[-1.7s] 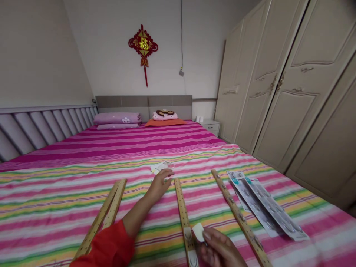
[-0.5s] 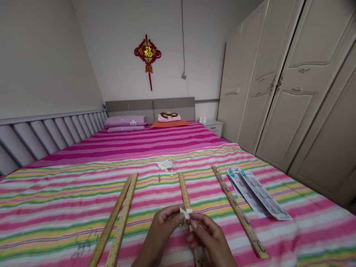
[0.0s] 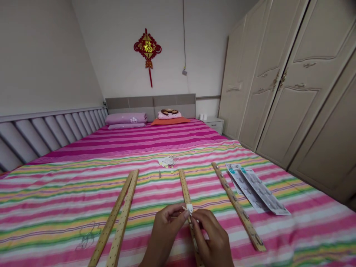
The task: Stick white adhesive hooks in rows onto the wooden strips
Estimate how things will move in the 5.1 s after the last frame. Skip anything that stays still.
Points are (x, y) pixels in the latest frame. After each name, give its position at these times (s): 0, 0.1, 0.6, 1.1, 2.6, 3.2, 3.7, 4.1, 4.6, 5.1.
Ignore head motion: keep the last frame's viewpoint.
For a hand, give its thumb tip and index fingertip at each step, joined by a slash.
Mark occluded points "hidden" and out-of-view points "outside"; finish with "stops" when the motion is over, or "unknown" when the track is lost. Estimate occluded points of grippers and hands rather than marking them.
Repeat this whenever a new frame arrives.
white adhesive hook: (189, 209) (189, 209) (188, 194) (187, 195) stops
white adhesive hook: (155, 243) (155, 243) (155, 243) (155, 243) (155, 243) (155, 243) (155, 243) (154, 245) (163, 249) (174, 260)
yellow backing paper: hidden hidden hidden hidden hidden hidden (155, 244) (155, 244) (164, 246) (174, 254)
left hand: (189, 211)/(189, 205) (188, 208)/(189, 204) (189, 193)/(187, 192) (184, 189)/(185, 192) (186, 191)/(186, 193) (183, 187)/(183, 190) (154, 233)/(153, 232) (155, 249)/(159, 233) (170, 252)/(171, 234) (182, 258)/(185, 248)
right hand: (195, 221)/(189, 216) (196, 218)/(191, 216) (191, 196)/(192, 201) (187, 195)/(191, 200) (186, 196)/(186, 196) (187, 194)/(186, 196) (197, 216)/(200, 225) (180, 251)/(184, 263) (175, 266)/(175, 239) outside/(174, 245)

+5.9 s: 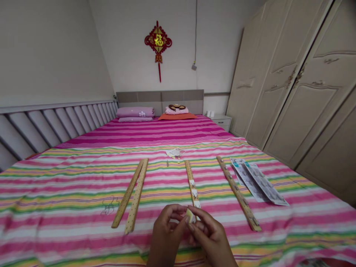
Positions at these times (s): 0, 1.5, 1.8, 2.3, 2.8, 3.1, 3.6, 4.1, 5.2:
left hand: (189, 215)/(185, 211) (189, 217)/(193, 215) (188, 218)/(193, 216) (186, 216)/(188, 220) (187, 216)/(190, 215) (186, 218)/(191, 221) (187, 221)/(189, 223) stops

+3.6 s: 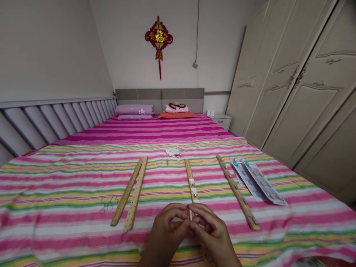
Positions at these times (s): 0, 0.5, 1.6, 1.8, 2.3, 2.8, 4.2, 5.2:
white adhesive hook: (191, 216) (190, 217) (190, 217) (191, 218) (190, 219) (188, 223) (189, 222) (190, 220)
left hand: (188, 220)/(190, 222) (187, 221)/(189, 223) (187, 220)/(189, 222) (186, 221)/(192, 222) (185, 224)/(189, 229) (182, 230)/(185, 236) (182, 228)/(186, 234) (189, 223)/(187, 225)
right hand: (192, 222)/(189, 208) (191, 223)/(187, 210) (191, 225)/(188, 210) (192, 224)/(189, 209) (190, 227)/(188, 212) (189, 230)/(185, 216) (189, 228)/(186, 215) (192, 228)/(188, 214)

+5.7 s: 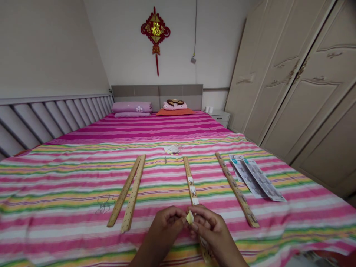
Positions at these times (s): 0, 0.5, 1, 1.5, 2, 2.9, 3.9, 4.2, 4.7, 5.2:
white adhesive hook: (190, 218) (190, 217) (200, 200) (205, 191) (203, 182) hidden (194, 175) stops
yellow backing paper: (190, 218) (190, 215) (181, 184) (175, 163) (172, 153) stops
left hand: (187, 217)/(188, 221) (188, 219)/(187, 220) (178, 186)/(178, 188) (172, 153)/(172, 154) (169, 150)/(167, 150) (189, 175)/(190, 173) (190, 173)/(191, 174) (190, 172)/(190, 173) (191, 173)/(191, 174) (194, 176)/(194, 174)
right hand: (191, 224)/(189, 208) (192, 223)/(189, 208) (203, 201)/(199, 191) (207, 192)/(204, 185) (206, 183)/(205, 179) unknown

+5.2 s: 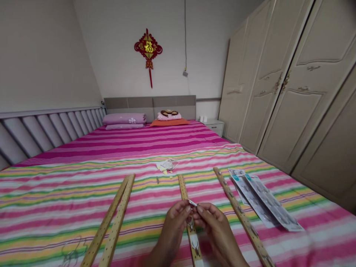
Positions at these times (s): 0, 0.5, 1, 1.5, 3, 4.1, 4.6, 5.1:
white adhesive hook: (192, 204) (190, 208) (187, 204) (187, 205) (185, 193) (185, 195) stops
left hand: (190, 207)/(191, 203) (188, 210)/(187, 204) (191, 211)/(194, 217) (191, 210)/(194, 218) (182, 187)/(182, 189) (183, 188)/(183, 189) (183, 188)/(183, 189) (180, 187)/(180, 188)
right hand: (198, 208)/(198, 208) (195, 209)/(196, 211) (189, 215)/(191, 215) (191, 210)/(192, 198) (187, 186)/(186, 188) (185, 189)/(185, 189) (186, 190)/(186, 189) (188, 188)/(187, 189)

